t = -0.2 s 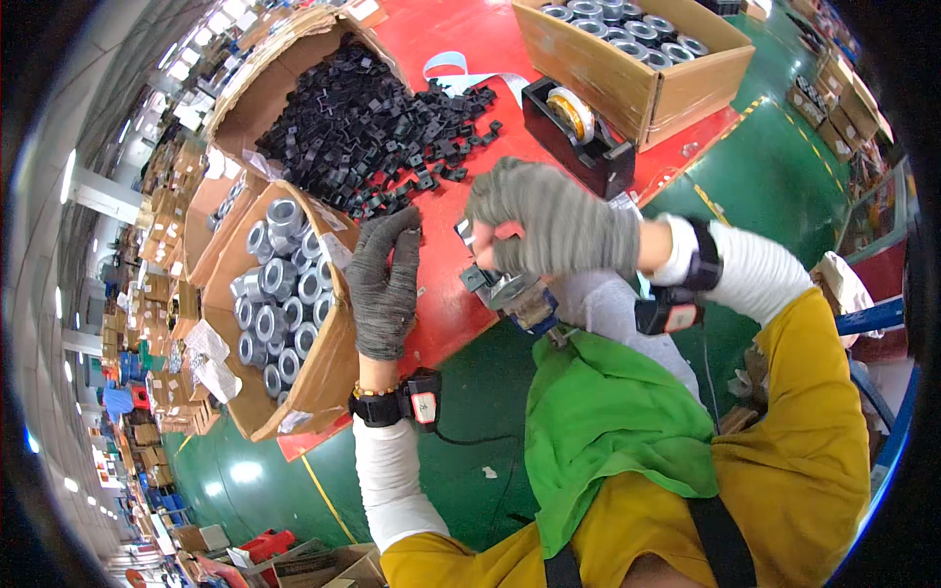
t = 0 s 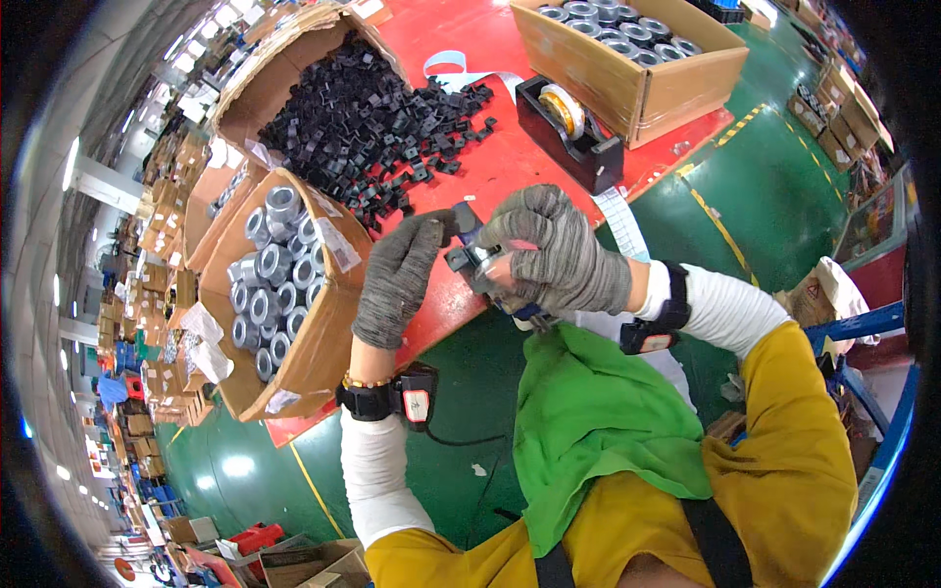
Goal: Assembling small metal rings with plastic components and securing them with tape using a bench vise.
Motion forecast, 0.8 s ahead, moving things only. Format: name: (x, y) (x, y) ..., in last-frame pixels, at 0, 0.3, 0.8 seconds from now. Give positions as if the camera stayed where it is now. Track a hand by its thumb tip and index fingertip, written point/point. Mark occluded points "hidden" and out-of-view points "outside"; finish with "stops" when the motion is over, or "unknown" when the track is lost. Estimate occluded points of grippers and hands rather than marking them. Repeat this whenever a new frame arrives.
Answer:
left hand: (438, 236)/(450, 222) (496, 267)/(486, 234) (489, 250)/(464, 226)
right hand: (502, 284)/(502, 269) (522, 281)/(502, 271) (551, 335)/(560, 315)

